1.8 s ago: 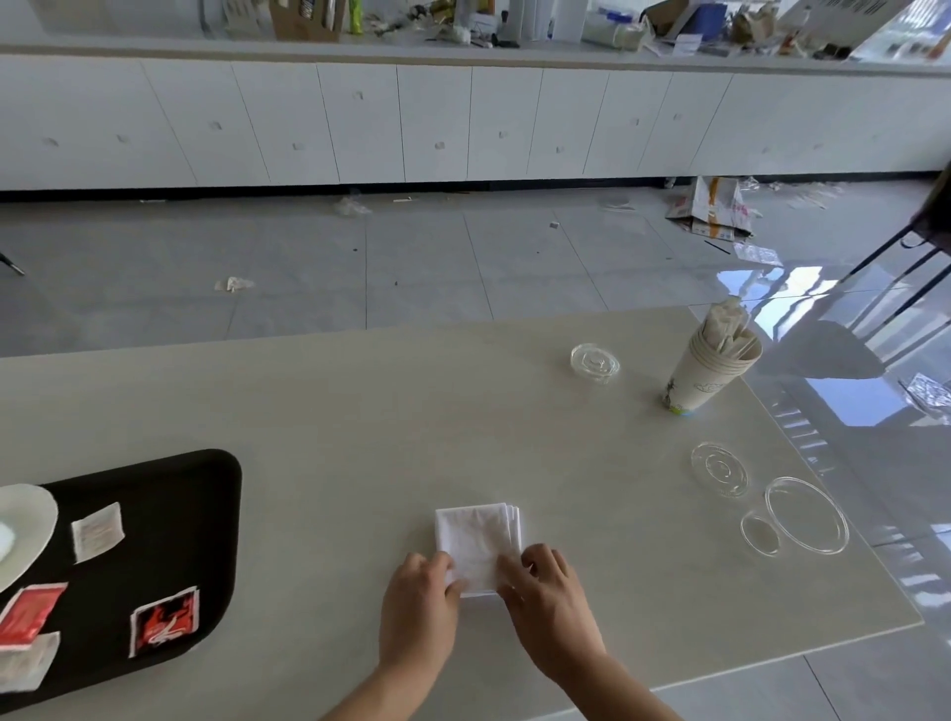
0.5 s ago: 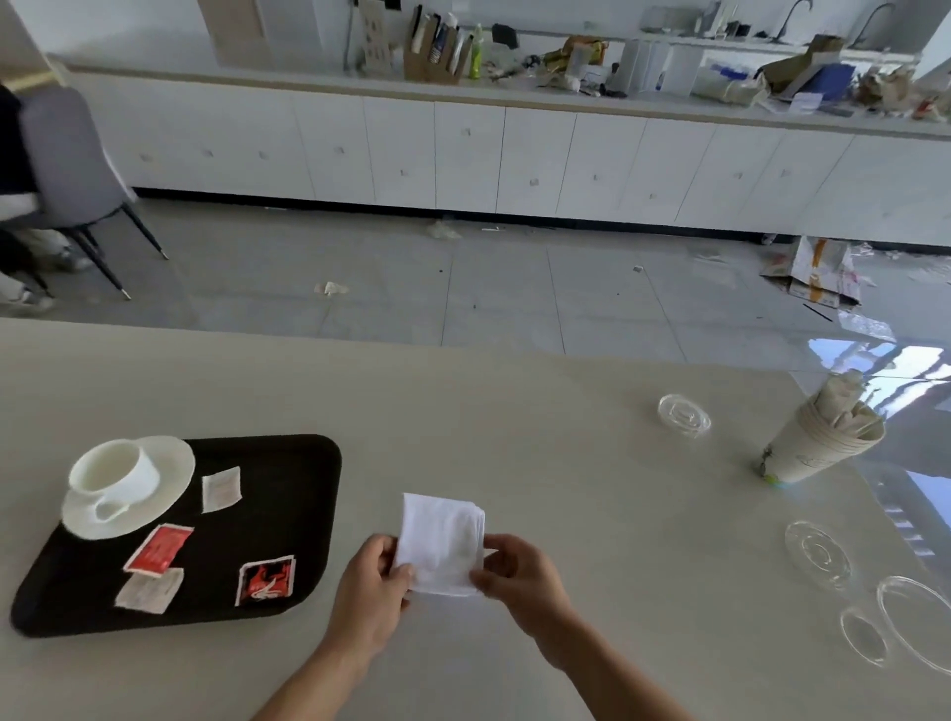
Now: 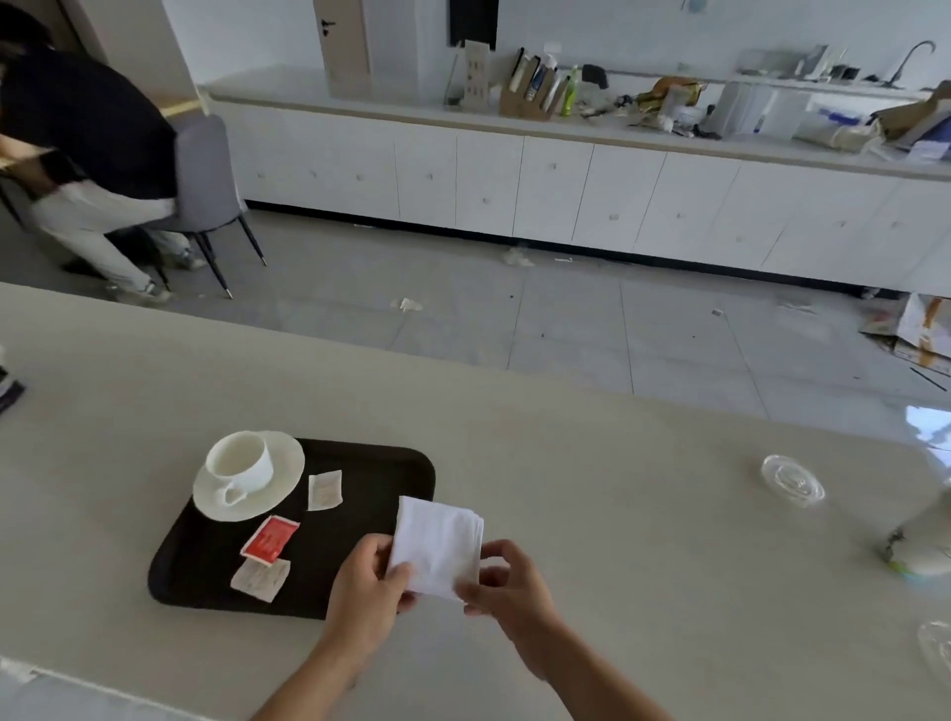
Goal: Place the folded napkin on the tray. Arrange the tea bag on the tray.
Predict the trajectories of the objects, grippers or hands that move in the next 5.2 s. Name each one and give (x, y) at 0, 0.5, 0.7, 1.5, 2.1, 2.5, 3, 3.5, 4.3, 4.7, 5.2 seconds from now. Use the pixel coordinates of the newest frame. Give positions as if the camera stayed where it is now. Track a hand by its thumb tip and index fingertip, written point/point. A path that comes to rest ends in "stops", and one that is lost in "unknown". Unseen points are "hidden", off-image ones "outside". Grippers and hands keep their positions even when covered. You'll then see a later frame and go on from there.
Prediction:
folded white napkin: (437, 547) (382, 499) (385, 493) stops
red tea bag packet: (270, 540) (270, 540) (270, 540) (270, 540) (270, 540) (270, 540) (270, 540) (276, 538) (293, 527) (351, 566) (345, 566)
left hand: (409, 569)/(405, 552) (353, 513)/(346, 494) (356, 506)/(351, 490) (351, 519)/(357, 501) (351, 524)/(356, 521) (345, 537)/(348, 531) (260, 562)/(268, 538) (261, 600)/(261, 549) (275, 565)/(265, 570) (346, 541)/(357, 542) (356, 580)/(351, 541)
right hand: (459, 596)/(473, 567) (399, 519)/(414, 504) (399, 513)/(417, 495) (397, 514)/(408, 492) (398, 522)/(402, 500) (399, 517)/(403, 512) (379, 528)/(378, 521) (352, 580)/(371, 565) (357, 576)/(383, 566) (389, 579)/(395, 572) (353, 595)/(388, 575)

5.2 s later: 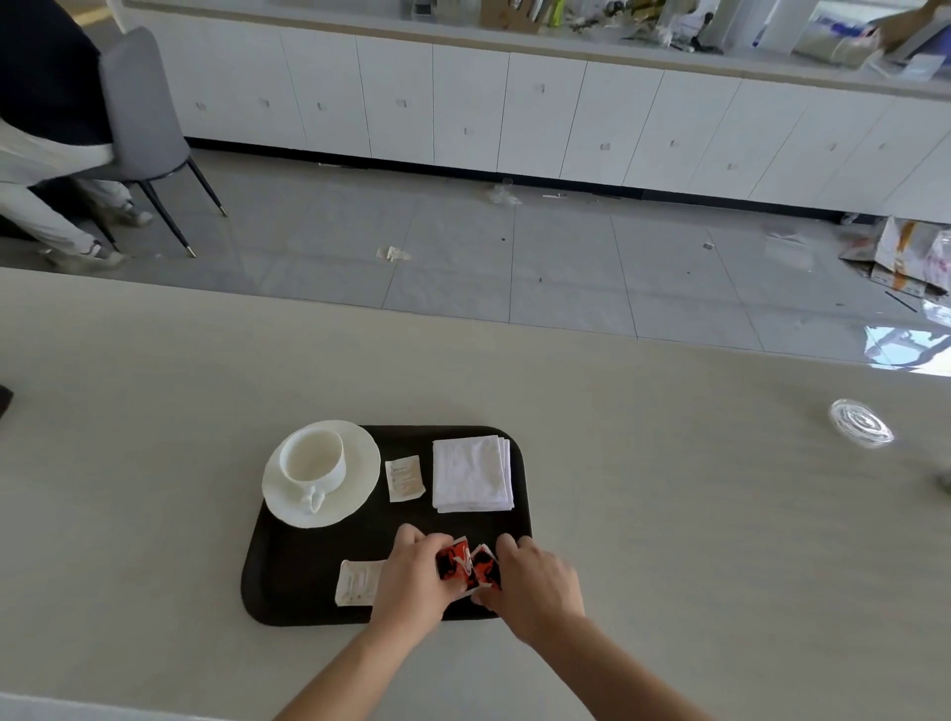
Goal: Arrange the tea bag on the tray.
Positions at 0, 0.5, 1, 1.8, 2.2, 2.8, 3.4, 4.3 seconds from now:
red tea bag packet: (455, 560) (466, 558) (475, 572) (459, 572) (438, 582) stops
red and black tea bag packet: (483, 566) (485, 579) (479, 582) (472, 582) hidden hidden hidden hidden
white and brown sachet: (358, 583) (358, 583) (358, 583) (363, 579) (332, 554) (363, 578) (368, 575) (368, 572)
white and brown sachet: (404, 479) (404, 479) (404, 479) (404, 479) (402, 478) (418, 547) (422, 538) (425, 565)
left hand: (472, 574)/(453, 533) (481, 576)/(471, 530) (472, 584)/(479, 544) (368, 576)/(363, 564) (344, 553)/(338, 556) (387, 602)/(385, 561) (394, 590)/(372, 541) (393, 588)/(369, 540)
right hand: (471, 590)/(504, 566) (514, 577)/(502, 568) (494, 570)/(496, 555) (468, 547)/(466, 534) (394, 519)/(398, 474) (432, 577)/(420, 552) (427, 537)/(425, 537) (432, 560)/(426, 535)

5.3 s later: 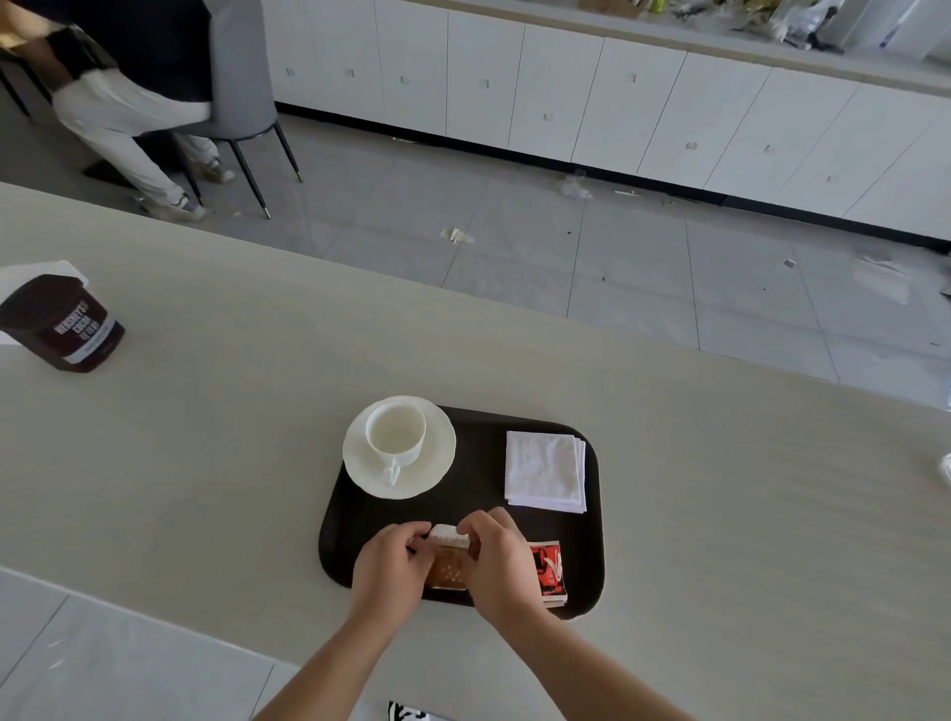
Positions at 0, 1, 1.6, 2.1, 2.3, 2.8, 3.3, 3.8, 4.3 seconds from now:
white and brown sachet: (447, 559) (466, 557) (489, 565) (499, 565) stops
white and brown sachet: (452, 555) (467, 555) (490, 563) (500, 563) stops
left hand: (434, 538)/(429, 523) (454, 540)/(451, 531) (476, 548)/(474, 534) (483, 550)/(484, 539) (479, 550)/(488, 537) (497, 560)/(494, 538) (505, 555)/(492, 525) (497, 554)/(483, 524) (486, 556)/(483, 527)
right hand: (468, 550)/(459, 533) (555, 555)/(563, 544) (545, 564)/(559, 563) (542, 567)/(552, 526) (547, 568)/(544, 537) (536, 570)/(535, 536) (538, 568)/(534, 542) (548, 564)/(555, 542) (557, 565)/(557, 540)

